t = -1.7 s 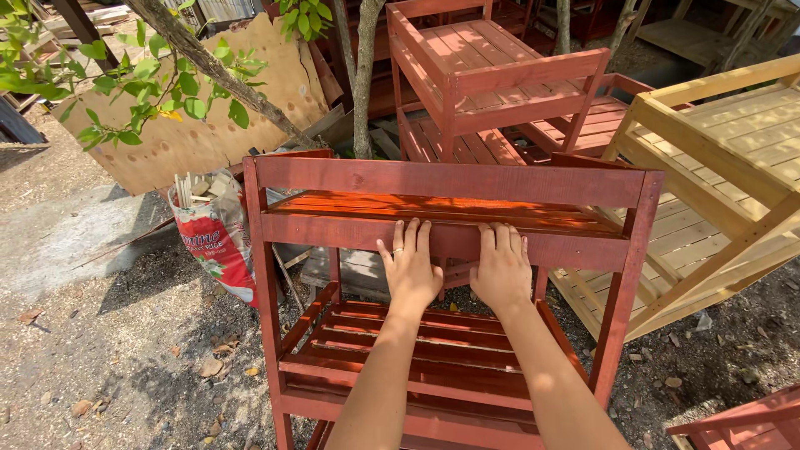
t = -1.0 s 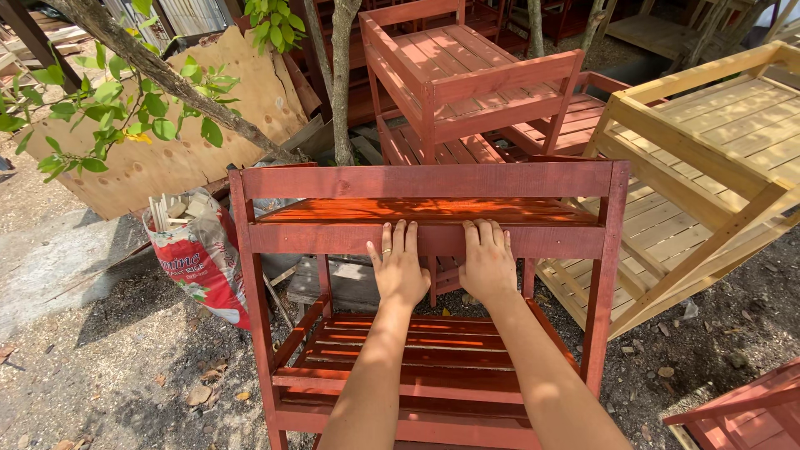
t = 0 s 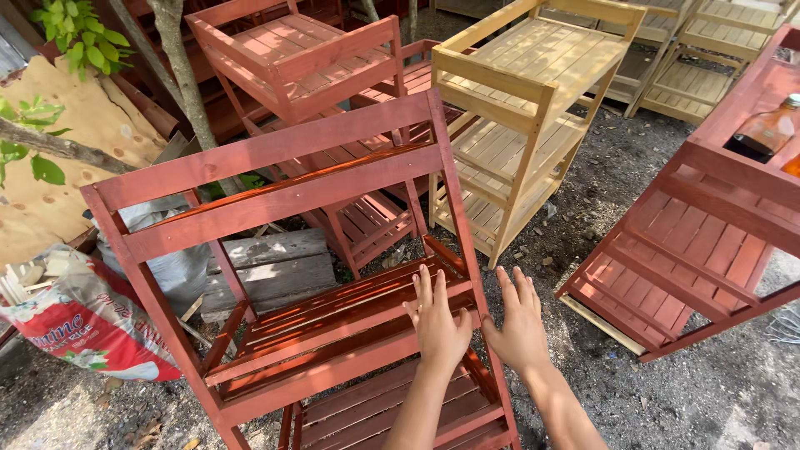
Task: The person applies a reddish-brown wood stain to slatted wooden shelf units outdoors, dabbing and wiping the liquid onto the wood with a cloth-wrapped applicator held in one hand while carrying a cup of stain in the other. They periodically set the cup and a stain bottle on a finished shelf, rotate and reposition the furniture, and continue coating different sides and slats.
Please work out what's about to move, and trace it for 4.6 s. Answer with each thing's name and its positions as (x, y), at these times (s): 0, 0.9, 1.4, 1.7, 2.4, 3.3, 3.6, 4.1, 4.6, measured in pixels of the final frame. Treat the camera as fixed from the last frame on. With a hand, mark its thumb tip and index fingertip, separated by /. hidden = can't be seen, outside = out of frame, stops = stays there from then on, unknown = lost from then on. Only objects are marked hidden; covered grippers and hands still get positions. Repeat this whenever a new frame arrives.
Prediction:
stained plastic cup: (794, 169) (794, 169) (794, 169) (780, 211) outside (576, 147) (531, 149) (476, 143) (464, 148)
cloth-wrapped paintbrush: hidden outside outside outside outside (607, 86) (555, 91) (499, 104) (478, 116)
left hand: (464, 310)/(438, 270) (758, 292)/(722, 251) (799, 224)/(777, 190) (772, 238)/(737, 209) outside/(779, 140) (592, 173)/(537, 150) (546, 171)/(498, 155) (485, 165)/(451, 150) (477, 170)/(440, 154)
right hand: (486, 318)/(501, 267) outside outside outside outside (596, 87)/(593, 88) (554, 88)/(540, 94) (495, 130)/(476, 123) (468, 132)/(460, 131)

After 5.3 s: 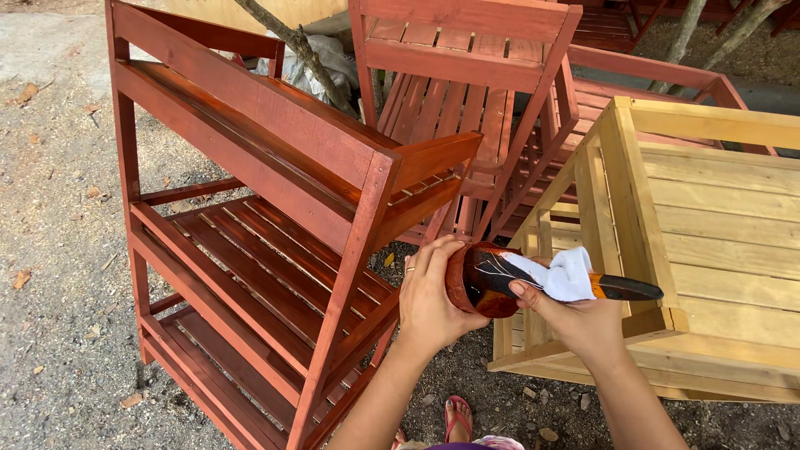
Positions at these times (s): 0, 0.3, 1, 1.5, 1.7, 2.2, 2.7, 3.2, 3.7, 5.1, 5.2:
stained plastic cup: (482, 280) (486, 284) (473, 290) (473, 296) (458, 271) (463, 264) (471, 258) (472, 266) (467, 266) (463, 276) (466, 276)
cloth-wrapped paintbrush: (558, 278) (544, 291) (574, 293) (537, 354) (554, 298) (478, 197) (473, 188) (473, 186) (475, 184) (503, 189) (493, 186)
left hand: (486, 316)/(459, 244) (494, 314)/(466, 242) (478, 321)/(449, 249) (480, 334)/(447, 266) (473, 305)/(436, 251) (475, 291)/(436, 248) (483, 286)/(444, 246) (483, 295)/(445, 252) (481, 294)/(439, 254) (475, 304)/(435, 263) (477, 304)/(438, 264)
right hand: (522, 287)/(535, 267) (508, 299)/(519, 279) (530, 301)/(551, 289) (515, 359)/(504, 325) (528, 289)/(523, 261) (486, 206)/(463, 184) (472, 189)/(458, 174) (472, 184)/(459, 171) (473, 179)/(464, 166) (486, 191)/(492, 175) (476, 189)/(480, 171)

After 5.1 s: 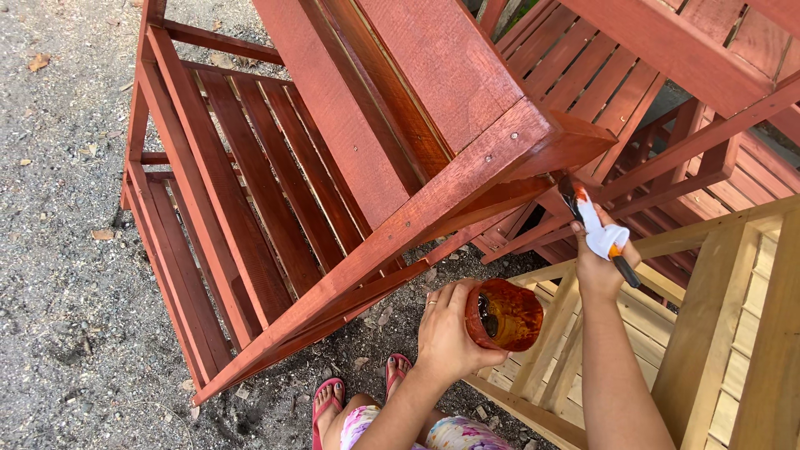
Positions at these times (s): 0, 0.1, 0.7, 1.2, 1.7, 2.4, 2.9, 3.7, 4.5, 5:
stained plastic cup: (502, 316) (506, 319) (506, 323) (447, 312) (413, 316) (415, 314) (402, 320) (403, 321) (364, 358) (203, 416)
cloth-wrapped paintbrush: (595, 229) (585, 219) (584, 202) (498, 263) (435, 272) (455, 273) (445, 282) (455, 280) (474, 268) (467, 343)
left hand: (499, 353)/(475, 282) (502, 355)/(479, 285) (503, 361)/(478, 287) (458, 338)/(417, 281) (432, 337)/(381, 288) (434, 333)/(382, 290) (426, 339)/(370, 298) (422, 341)/(368, 299) (385, 379)/(328, 324) outside/(171, 383)
right hand: (574, 221)/(593, 206) (563, 213)/(581, 195) (570, 196)/(575, 178) (507, 271)/(498, 248) (441, 277)/(432, 257) (465, 274)/(453, 259) (440, 278)/(445, 270) (444, 280)/(453, 278) (461, 273)/(477, 265) (446, 332)/(467, 310)

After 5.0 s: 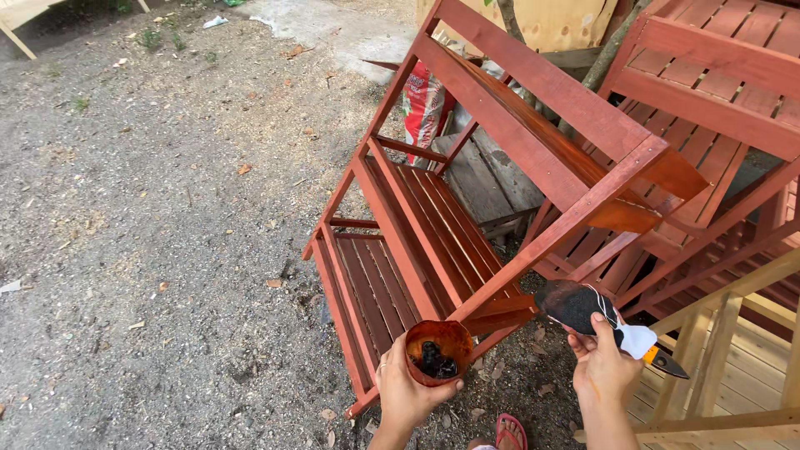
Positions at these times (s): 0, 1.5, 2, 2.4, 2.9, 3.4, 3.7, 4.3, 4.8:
stained plastic cup: (438, 352) (276, 242) (305, 214) (346, 213) (377, 198) (385, 194) (387, 178) (381, 130) (367, 127)
cloth-wrapped paintbrush: (612, 329) (359, 234) (378, 246) (404, 231) (390, 196) (396, 197) (401, 189) (438, 166) (438, 161)
left hand: (459, 384)/(416, 331) (286, 266)/(265, 222) (300, 239)/(307, 197) (340, 238)/(345, 188) (376, 219)/(377, 171) (387, 212)/(387, 165) (384, 198)/(389, 152) (387, 147)/(380, 124) (373, 143)/(366, 122)
right hand: (595, 318)/(608, 307) (357, 228)/(362, 231) (372, 234)/(390, 236) (394, 217)/(417, 219) (371, 195)/(389, 184) (379, 195)/(398, 186) (389, 186)/(405, 175) (441, 162)/(442, 166) (445, 156)/(445, 159)

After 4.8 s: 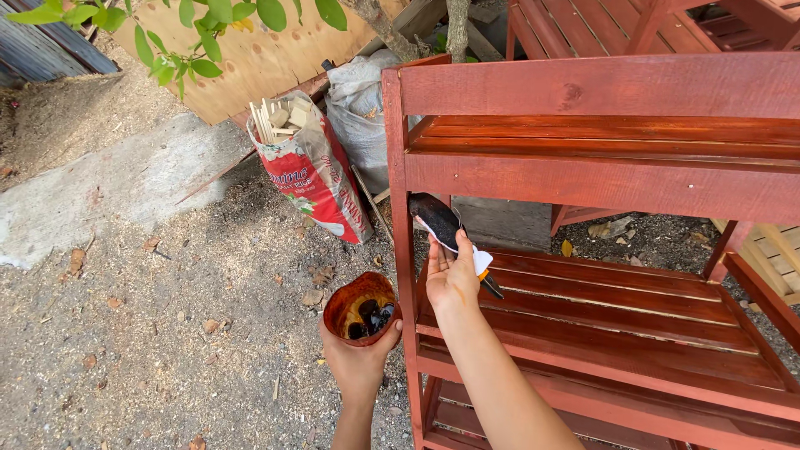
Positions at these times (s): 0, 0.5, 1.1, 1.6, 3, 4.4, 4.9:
stained plastic cup: (361, 309) (359, 310) (350, 321) (356, 326) (363, 322) (365, 321) (443, 310)
cloth-wrapped paintbrush: (456, 241) (456, 239) (462, 273) (466, 273) (456, 300) (455, 284) outside
left hand: (400, 320)/(348, 302) (397, 321)/(346, 305) (388, 330)/(335, 314) (393, 335)/(338, 319) (401, 336)/(346, 316) (405, 334)/(345, 313) (482, 331)/(427, 296)
right hand: (462, 230)/(455, 230) (460, 233)/(455, 235) (460, 265)/(461, 267) (461, 268)/(465, 266) (448, 296)/(458, 296) (443, 291)/(452, 290) (778, 355)/outside

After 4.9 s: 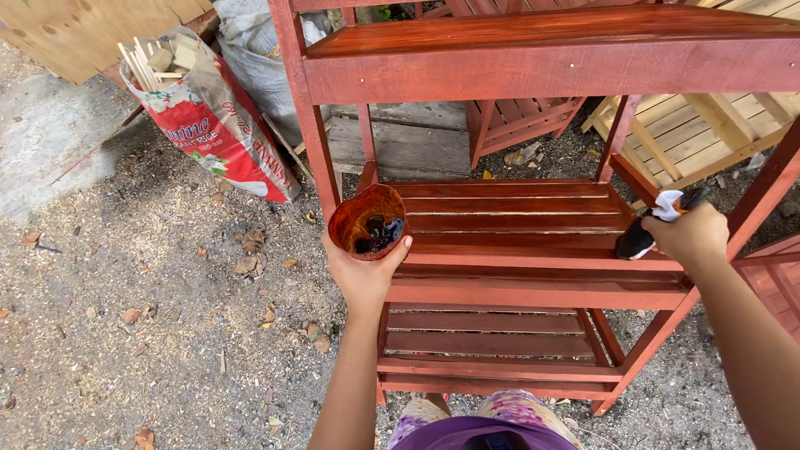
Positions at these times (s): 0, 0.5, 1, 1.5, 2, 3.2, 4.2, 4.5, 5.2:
stained plastic cup: (369, 224) (354, 235) (447, 240) (503, 247) (520, 236) (614, 233) (681, 241) (643, 218) (622, 220)
cloth-wrapped paintbrush: (656, 220) (426, 230) (660, 224) (689, 230) (652, 244) outside (777, 272) (775, 216) (745, 162)
left hand: (407, 237)/(351, 214) (395, 253)/(335, 225) (483, 266)/(429, 223) (539, 272)/(483, 227) (554, 264)/(501, 213) (619, 275)/(584, 192) (660, 280)/(660, 196) (643, 255)/(615, 183) (629, 256)/(591, 188)
right hand: (640, 224)/(664, 234) (416, 231)/(428, 224) (644, 224)/(677, 214) (671, 234)/(687, 224) (659, 259)/(654, 242) (791, 244)/outside (749, 288)/(748, 239) (788, 238)/(758, 191) (757, 183)/(725, 152)

